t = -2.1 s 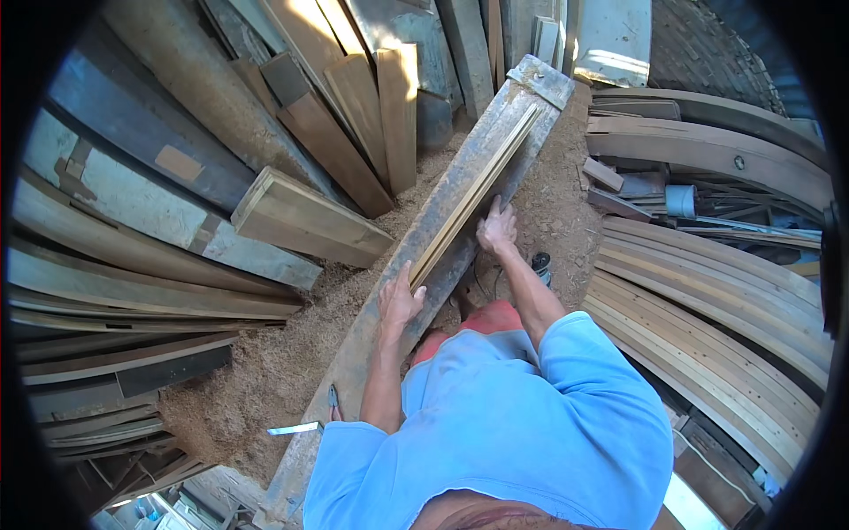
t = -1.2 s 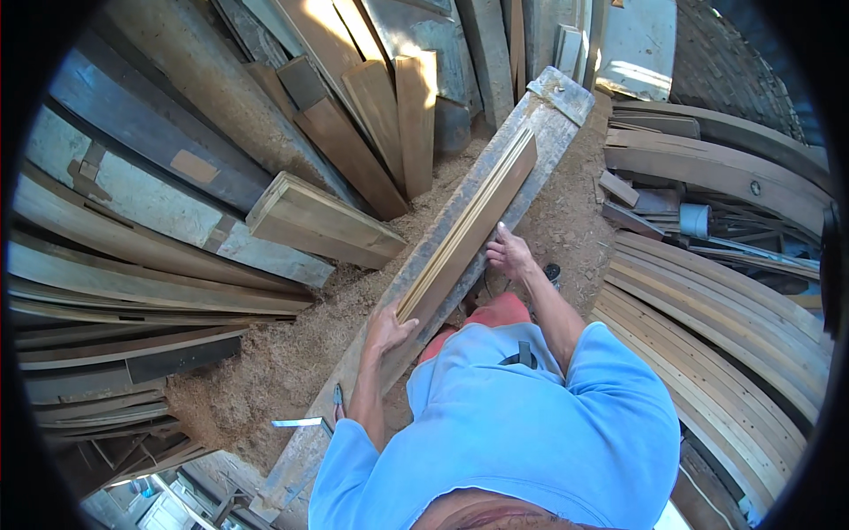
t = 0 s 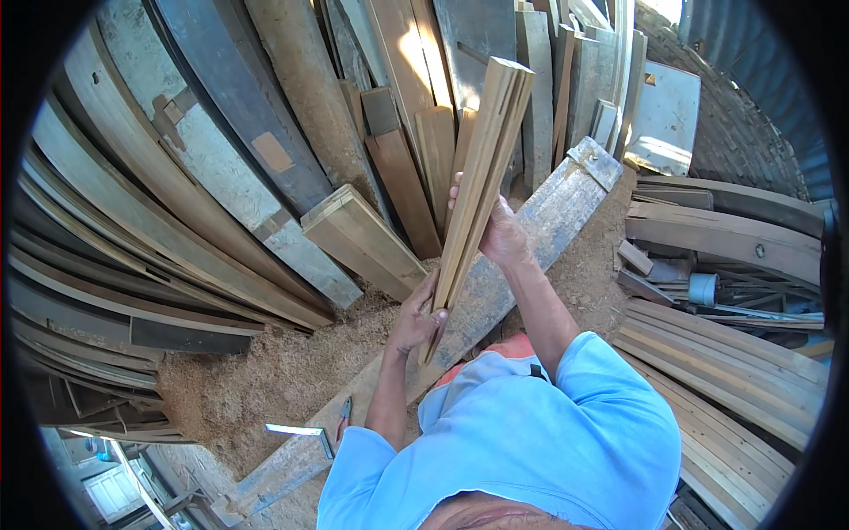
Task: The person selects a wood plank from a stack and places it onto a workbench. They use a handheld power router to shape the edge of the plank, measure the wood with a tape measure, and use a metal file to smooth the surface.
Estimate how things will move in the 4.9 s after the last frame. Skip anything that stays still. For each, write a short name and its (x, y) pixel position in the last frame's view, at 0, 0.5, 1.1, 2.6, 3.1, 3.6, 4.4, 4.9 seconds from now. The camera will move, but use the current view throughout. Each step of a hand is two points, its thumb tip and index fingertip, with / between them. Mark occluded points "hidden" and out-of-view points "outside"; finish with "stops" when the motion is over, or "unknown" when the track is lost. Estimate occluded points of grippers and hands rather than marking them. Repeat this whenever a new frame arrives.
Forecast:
grooved wooden plank: (475, 199) (476, 196) (444, 140) (406, 195) stops
light wooden plank: (464, 138) (464, 138) (464, 138) (464, 138) (456, 160) (459, 177) (376, 261) (435, 307)
left hand: (448, 311)/(433, 269) (464, 300)/(430, 237) (459, 268)/(395, 239) (436, 360)/(409, 366) (433, 360)/(404, 366) (433, 353)/(400, 359) (389, 290)/(361, 264) (377, 329)/(383, 330)
right hand: (496, 193)/(460, 178) (491, 204)/(484, 174) (444, 168)/(448, 144) (414, 180)/(421, 169) (483, 129)/(482, 108) (478, 166)/(476, 156) (408, 231)/(410, 175) (585, 196)/(554, 185)

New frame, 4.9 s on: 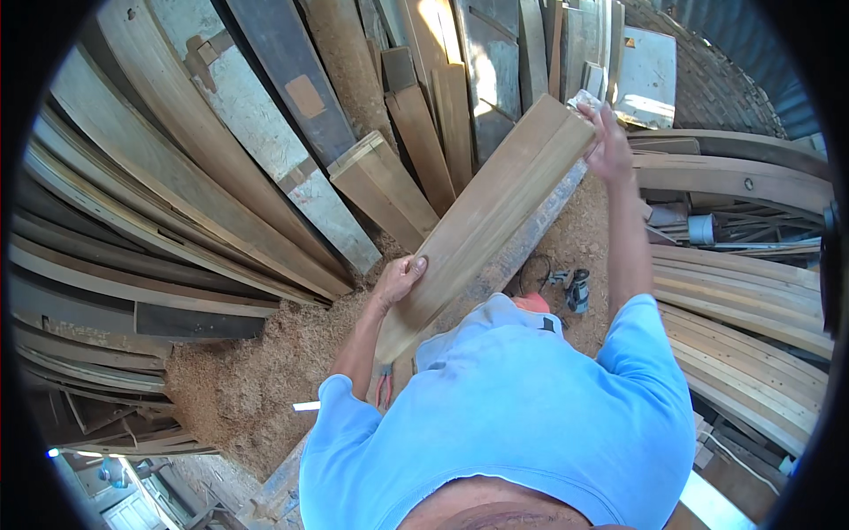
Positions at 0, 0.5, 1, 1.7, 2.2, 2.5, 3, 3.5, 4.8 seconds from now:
light wooden plank: (486, 220) (471, 264) (503, 250) (535, 197) (538, 197) (544, 192) (535, 191) (542, 188) (542, 188)
left hand: (423, 259)/(423, 267) (448, 278)/(441, 280) (449, 290)/(443, 294) (494, 287)/(479, 248) (495, 290)/(492, 242) (509, 282)/(509, 235) (493, 272)/(484, 235) (416, 326)/(407, 300) (401, 349)/(392, 328)
right hand: (603, 106)/(575, 103) (485, 251)/(478, 249) (519, 243)/(510, 242) (508, 273)/(511, 280) (529, 272)/(530, 281) (539, 269)/(541, 277) (545, 277)/(545, 282) (533, 293)/(534, 304) (532, 301)/(534, 307)

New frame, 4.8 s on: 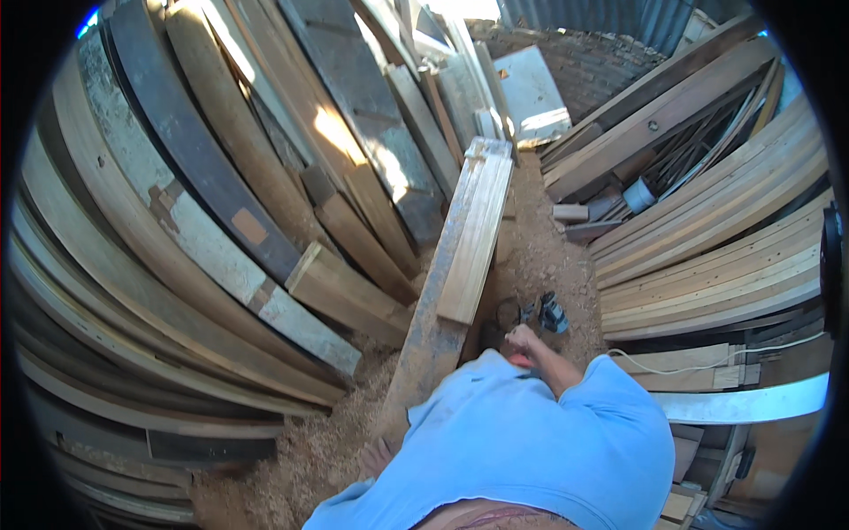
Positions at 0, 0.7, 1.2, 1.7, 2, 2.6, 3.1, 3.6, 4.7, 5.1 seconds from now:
light wooden plank: (476, 237) (476, 237) (476, 237) (481, 230) (466, 237) (455, 235) (447, 222) (443, 238) (474, 247) (473, 250)
handheld power router: (552, 314) (552, 314) (552, 314) (552, 314) (552, 314) (552, 314) (551, 314) (557, 301) (521, 304) (509, 304)
left hand: (402, 424)/(387, 408) (432, 387)/(423, 373) (455, 343)/(442, 318) (483, 308)/(469, 282) (473, 292)/(461, 261) (469, 283)/(459, 245) (473, 280)/(457, 244) (471, 282)/(459, 246) (458, 284)/(444, 271) (457, 279)/(445, 268)
right hand: (506, 337)/(511, 341) (531, 373)/(535, 385) (533, 390)/(537, 397) (534, 413)/(537, 413) (539, 403)/(541, 410) (551, 345)/(548, 351) (550, 337)/(542, 336) (558, 315)/(555, 318) (517, 357)/(523, 348) (497, 361)/(504, 353)

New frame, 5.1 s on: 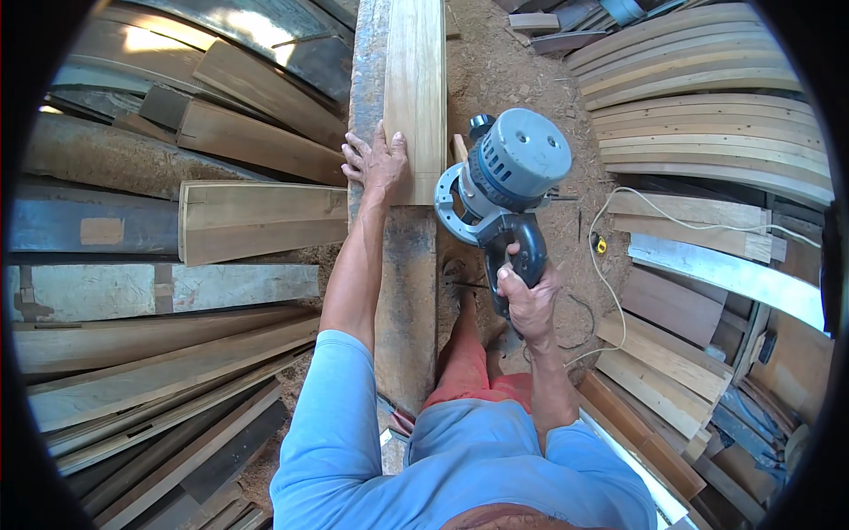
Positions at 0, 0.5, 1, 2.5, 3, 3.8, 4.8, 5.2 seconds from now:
light wooden plank: (415, 86) (418, 83) (415, 81) (412, 78) (412, 78) (411, 77) (408, 72) (408, 70)
handheld power router: (508, 179) (464, 216) (459, 214) (461, 175) (461, 156) (460, 122) (460, 82) (460, 68)
right hand: (503, 271)/(510, 253) (437, 301)/(449, 290) (434, 296)/(444, 288) (435, 263)/(444, 252) (435, 246)/(444, 235) (434, 212)/(443, 202) (436, 171)/(445, 160) (437, 153)/(446, 142)

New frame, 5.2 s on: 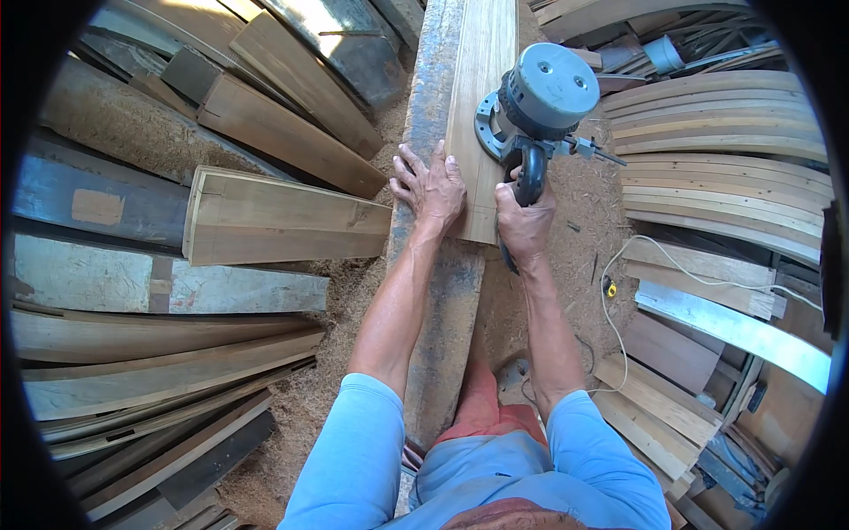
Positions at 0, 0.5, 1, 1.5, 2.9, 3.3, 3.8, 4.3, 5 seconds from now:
handheld power router: (540, 102) (539, 84) (541, 69) (541, 54) (541, 22) (539, 13) (539, 2) outside outside
right hand: (502, 188)/(512, 178) (505, 166)/(514, 157) (510, 145)/(517, 137) (513, 126)/(520, 121) (517, 86)/(523, 81) (516, 72)/(523, 67) (515, 59)/(521, 54) (516, 49)/(523, 44) (514, 28)/(519, 23)

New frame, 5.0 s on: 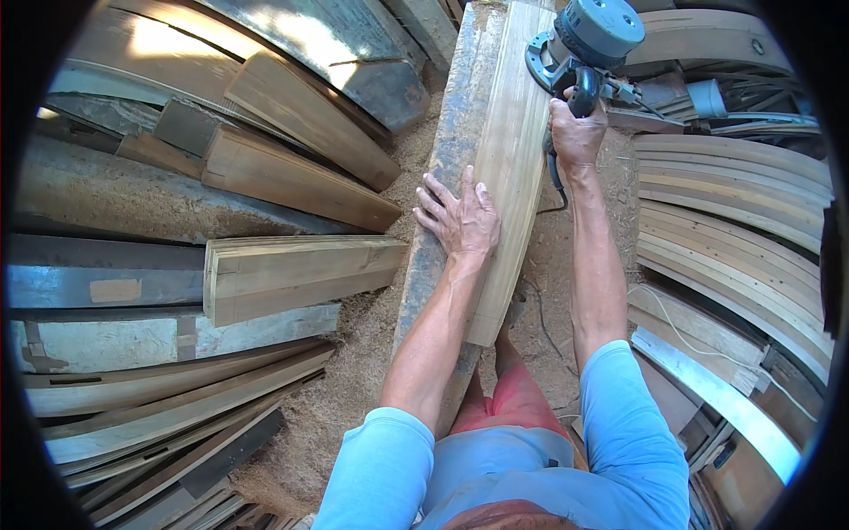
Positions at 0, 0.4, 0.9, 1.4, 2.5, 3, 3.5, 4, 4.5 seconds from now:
light wooden plank: (512, 163) (511, 159) (512, 158) (513, 156) (515, 152) (504, 162) (494, 181) (499, 188) (505, 196)
handheld power router: (589, 40) (588, 27) (589, 16) (587, 9) outside (654, 143) (594, 323) (548, 350) (516, 361)
right hand: (556, 100)/(564, 94) (558, 83)/(565, 79) (562, 64)/(568, 62) (562, 54)/(568, 50) (580, 21)/(586, 18) (645, 186)/(646, 175) (569, 388)/(578, 371) (506, 423)/(518, 408) (460, 412)/(470, 409)

